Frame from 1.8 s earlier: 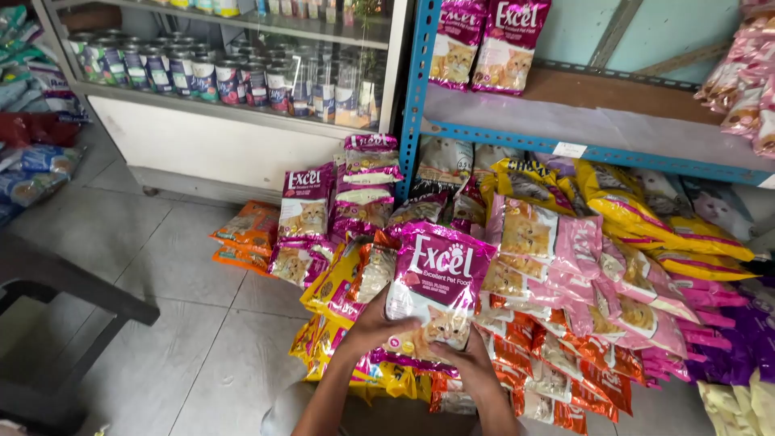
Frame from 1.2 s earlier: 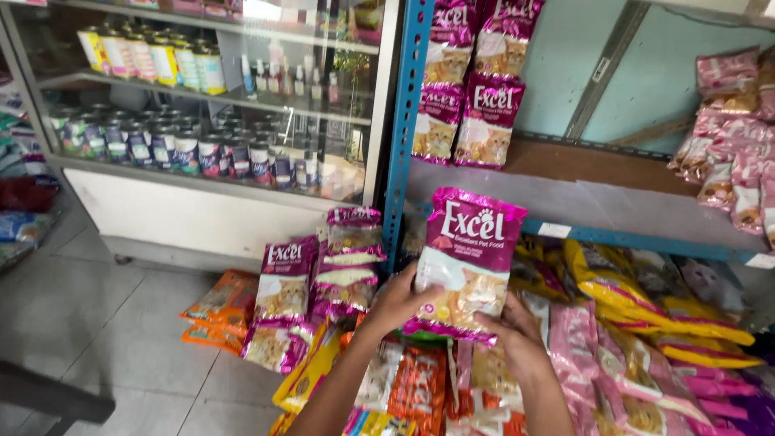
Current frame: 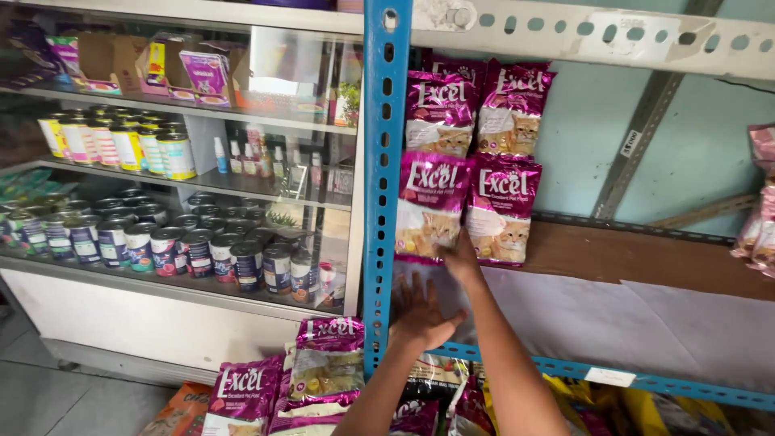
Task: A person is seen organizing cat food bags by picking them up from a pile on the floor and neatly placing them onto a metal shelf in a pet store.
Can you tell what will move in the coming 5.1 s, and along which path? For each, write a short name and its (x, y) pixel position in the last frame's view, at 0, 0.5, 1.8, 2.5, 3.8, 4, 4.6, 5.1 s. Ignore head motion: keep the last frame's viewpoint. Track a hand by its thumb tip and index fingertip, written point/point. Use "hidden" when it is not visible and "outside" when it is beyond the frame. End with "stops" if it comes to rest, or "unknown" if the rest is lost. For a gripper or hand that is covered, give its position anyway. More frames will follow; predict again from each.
left hand: (469, 311)/(432, 282) (451, 312)/(422, 278) (442, 305)/(424, 299) (431, 306)/(424, 312) (429, 309)/(422, 312) (423, 331)/(433, 304) outside outside
right hand: (433, 244)/(452, 218) (412, 262)/(399, 226) (425, 260)/(410, 246) (402, 263)/(400, 256) (429, 279)/(427, 261) (435, 299)/(437, 278) outside/(405, 410) outside

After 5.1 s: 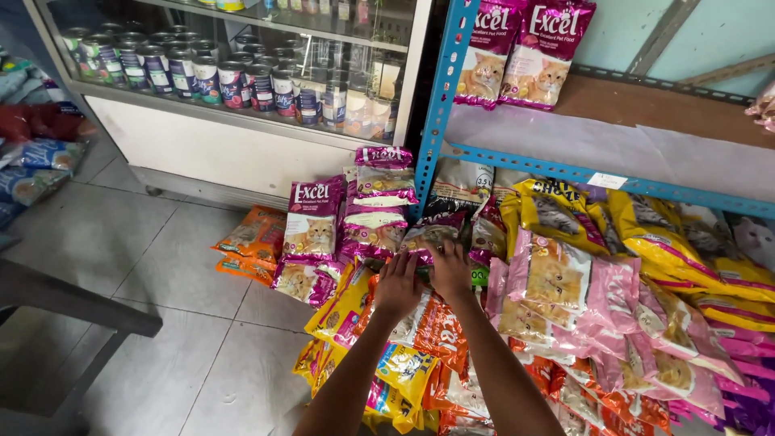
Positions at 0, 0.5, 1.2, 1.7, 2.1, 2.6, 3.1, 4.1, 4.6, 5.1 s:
magenta Excel cat food bag: (431, 239) (430, 242) (423, 266) (431, 280) (424, 302) (425, 313) (423, 318) (424, 305) (444, 269) (487, 203)
left hand: (419, 282)/(416, 254) (421, 282)/(414, 275) (403, 297)/(395, 297) (412, 338)/(405, 301) (414, 336)/(406, 314) (419, 335)/(407, 321) (419, 309)/(413, 296) (398, 345)/(383, 311) (421, 354)/(416, 312) (473, 280)/(462, 225)
right hand: (432, 269)/(425, 242) (434, 258)/(429, 237) (434, 331)/(427, 306) (443, 338)/(475, 307) (444, 330)/(460, 300) (453, 327)/(464, 308) (459, 324)/(460, 313) (470, 324)/(486, 310) (456, 341)/(474, 316) (485, 262)/(519, 241)

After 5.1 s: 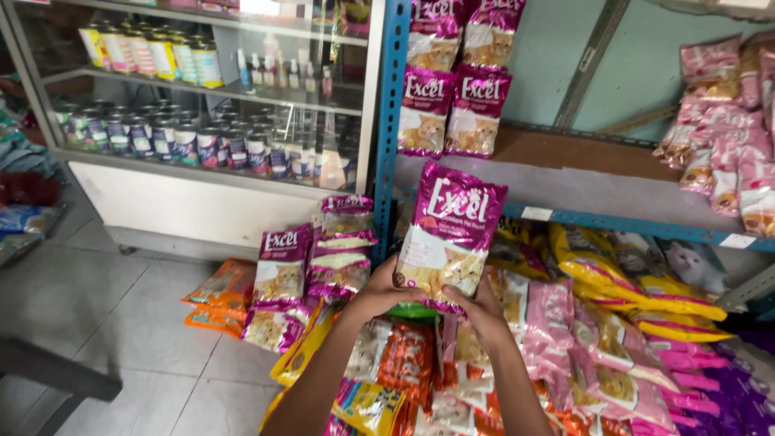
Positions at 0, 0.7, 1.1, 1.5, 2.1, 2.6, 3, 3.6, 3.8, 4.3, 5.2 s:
magenta Excel cat food bag: (448, 237) (495, 135) (489, 119) (470, 111) (470, 112) (469, 113) (468, 113) (469, 113) (467, 112) (471, 110) (479, 118)
left hand: (429, 296)/(420, 252) (453, 149)/(454, 161) (461, 173)/(444, 159) (463, 173)/(444, 166) (457, 173)/(440, 165) (455, 173)/(442, 163) (453, 174)/(441, 162) (451, 177)/(437, 168) (450, 177)/(437, 167) (450, 177)/(444, 170) (386, 312)/(381, 305)
right hand: (438, 279)/(470, 263) (496, 162)/(515, 148) (492, 142)/(516, 125) (471, 133)/(493, 115) (455, 151)/(468, 136) (453, 152)/(462, 156) (452, 154)/(463, 151) (453, 148)/(463, 155) (451, 147)/(462, 156) (455, 156)/(459, 156) (403, 307)/(405, 291)

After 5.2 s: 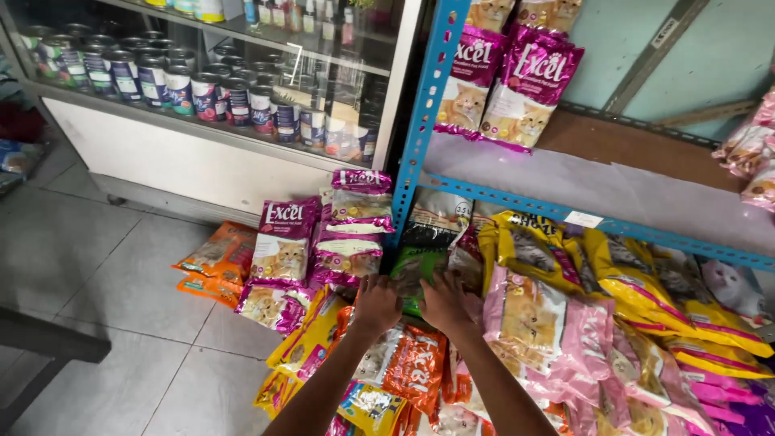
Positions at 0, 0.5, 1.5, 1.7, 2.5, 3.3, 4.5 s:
magenta Excel cat food bag: (466, 260) (470, 258) (432, 261) (431, 263) (419, 268) (413, 319) (403, 379)
left hand: (398, 299)/(393, 289) (437, 300)/(432, 272) (398, 229)/(405, 249) (427, 263)/(411, 260) (402, 251)/(392, 243) (388, 373)/(394, 330) (417, 366)/(405, 341)
right hand: (419, 297)/(421, 279) (438, 280)/(455, 251) (425, 292)/(418, 279) (423, 302)/(409, 281) (439, 272)/(465, 268) (424, 337)/(437, 315) (416, 363)/(424, 350)

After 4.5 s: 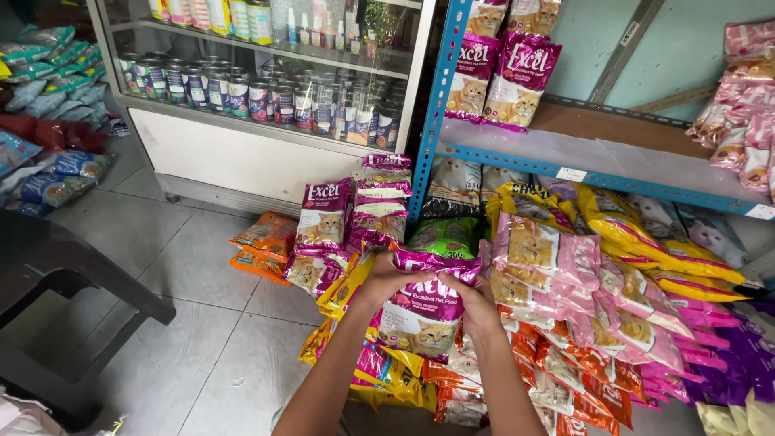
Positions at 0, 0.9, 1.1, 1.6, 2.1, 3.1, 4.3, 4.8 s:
magenta Excel cat food bag: (426, 304) (436, 288) (437, 297) (442, 282) (444, 271) (473, 224) (497, 67) (462, 72)
left hand: (438, 278)/(428, 265) (424, 301)/(422, 273) (415, 298)/(408, 269) (416, 297)/(411, 274) (435, 296)/(430, 273) (454, 281)/(447, 231) (473, 143)/(457, 130) (456, 146)/(448, 139)
right hand: (438, 275)/(443, 270) (480, 247)/(471, 255) (484, 258)/(478, 262) (459, 284)/(464, 271) (443, 303)/(468, 288) (469, 275)/(495, 254) (492, 102)/(506, 85) (463, 99)/(485, 78)

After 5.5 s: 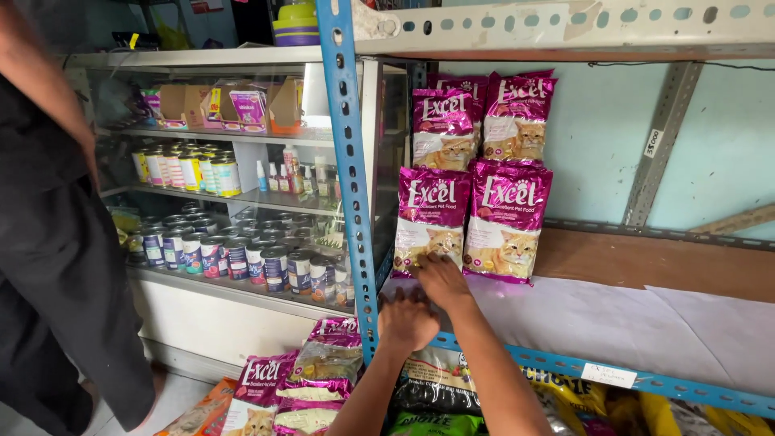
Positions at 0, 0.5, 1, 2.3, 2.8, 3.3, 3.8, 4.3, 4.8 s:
magenta Excel cat food bag: (430, 224) (428, 223) (427, 222) (416, 243) stops
magenta Excel cat food bag: (328, 354) (328, 354) (328, 354) (328, 354) (331, 368) (342, 368) (313, 394) outside outside
left hand: (428, 319)/(426, 320) (424, 322)/(423, 324) (422, 325)/(424, 319) (282, 403)/(287, 384) (287, 422)/(289, 390) (287, 431)/(293, 405) (248, 431)/(267, 428) outside outside
right hand: (419, 274)/(417, 278) (413, 284)/(411, 284) (427, 283)/(412, 284) (322, 411)/(318, 379) (304, 421)/(296, 376) (327, 413)/(312, 376) outside/(273, 434) outside outside

